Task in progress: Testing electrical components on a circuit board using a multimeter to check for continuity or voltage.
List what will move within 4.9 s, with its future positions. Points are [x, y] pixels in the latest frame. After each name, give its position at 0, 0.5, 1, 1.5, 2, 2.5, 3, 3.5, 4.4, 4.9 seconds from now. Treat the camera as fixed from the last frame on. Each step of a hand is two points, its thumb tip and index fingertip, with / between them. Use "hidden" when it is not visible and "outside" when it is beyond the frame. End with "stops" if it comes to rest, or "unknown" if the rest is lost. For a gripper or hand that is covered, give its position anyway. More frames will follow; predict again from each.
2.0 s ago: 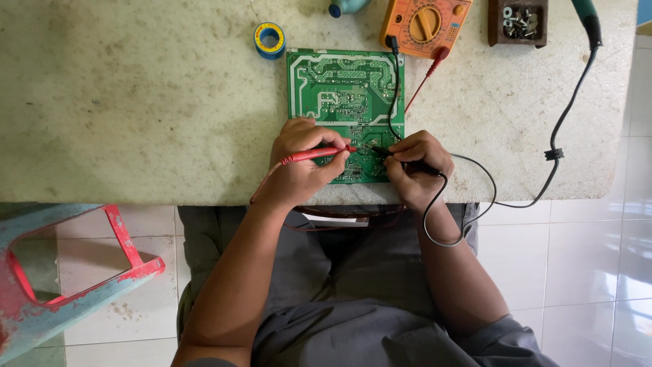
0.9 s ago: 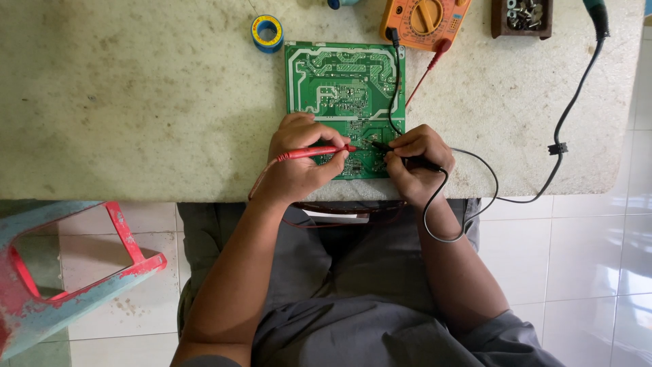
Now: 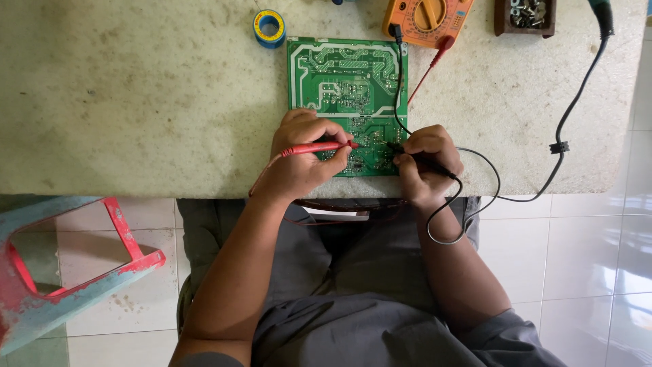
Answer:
black multimeter probe: [421, 160] [419, 164] [415, 164] [413, 163] [413, 162] [413, 162] [413, 161] [413, 160] [405, 157] [405, 157]
left hand: [349, 149]/[343, 146] [349, 149]/[344, 145] [349, 149]/[344, 145] [351, 148]/[344, 145] [340, 144]/[330, 136] [344, 144]/[335, 138] stops
right hand: [404, 150]/[409, 156] [402, 155]/[403, 163] [395, 156]/[396, 163] [394, 155]/[396, 163] [394, 155]/[396, 163] [393, 155]/[396, 161] [395, 154]/[397, 162] [395, 154]/[397, 160] [383, 150]/[387, 154] [384, 149]/[387, 154]

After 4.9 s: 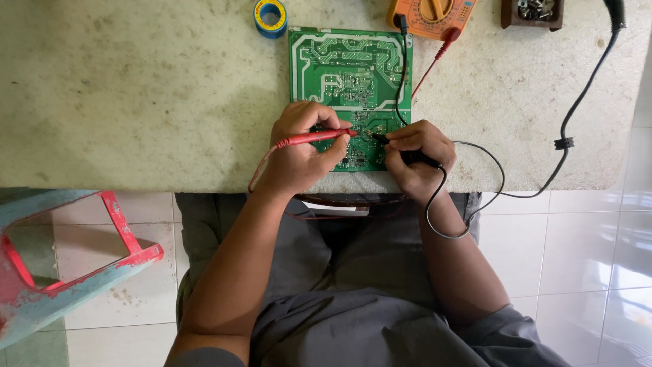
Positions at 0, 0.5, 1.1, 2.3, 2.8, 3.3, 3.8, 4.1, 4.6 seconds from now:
red multimeter probe: [315, 137] [315, 136] [315, 135] [316, 135] [276, 140] [285, 144] [285, 147] [283, 150] [280, 152]
black multimeter probe: [409, 152] [408, 152] [410, 154] [420, 148] [409, 141] [402, 140] [396, 141] [393, 140] [390, 139]
left hand: [347, 136]/[339, 133] [348, 134]/[339, 131] [347, 134]/[338, 133] [347, 134]/[338, 132] [313, 128]/[297, 130] [323, 132]/[308, 132] [321, 134]/[310, 137] [321, 135]/[311, 140] [314, 137]/[305, 146]
right hand: [387, 143]/[391, 149] [387, 143]/[390, 150] [388, 146]/[392, 151] [397, 142]/[404, 146] [379, 138]/[390, 140] [377, 137]/[385, 138] [373, 139]/[381, 143] stops

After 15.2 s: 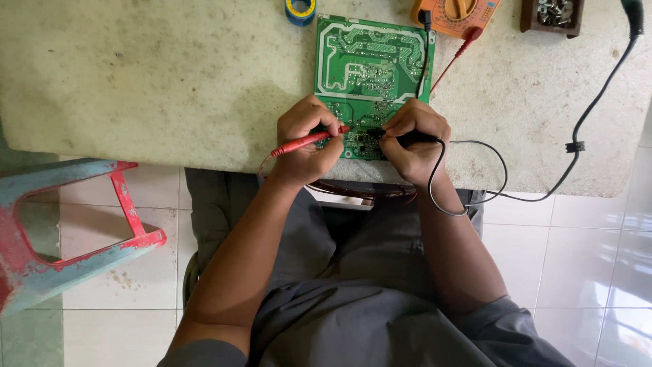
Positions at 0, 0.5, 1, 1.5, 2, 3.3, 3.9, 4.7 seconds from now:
black multimeter probe: [403, 136] [403, 136] [404, 136] [404, 136] [404, 136] [410, 135] [431, 144] [425, 147]
right hand: [386, 135]/[392, 140] [386, 135]/[392, 140] [386, 135]/[392, 140] [385, 135]/[392, 140] [385, 135]/[392, 140] [391, 132]/[397, 136] [407, 136]/[421, 143] [398, 146]/[410, 146]

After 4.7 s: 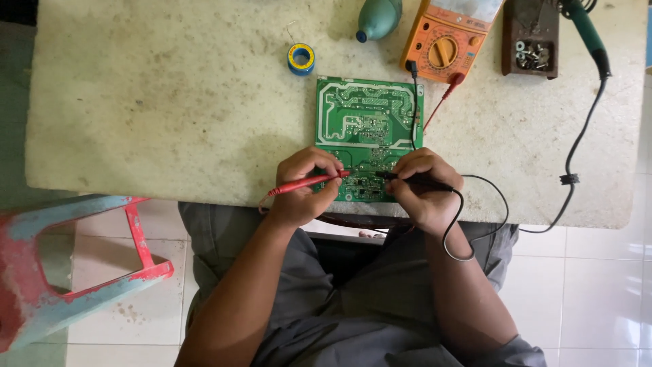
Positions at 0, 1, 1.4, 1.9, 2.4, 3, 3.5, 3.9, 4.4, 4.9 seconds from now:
left hand: [340, 178]/[335, 178] [335, 179]/[331, 182] [335, 171]/[329, 156] [335, 178]/[320, 177] stops
right hand: [391, 179]/[401, 180] [389, 184]/[391, 189] stops

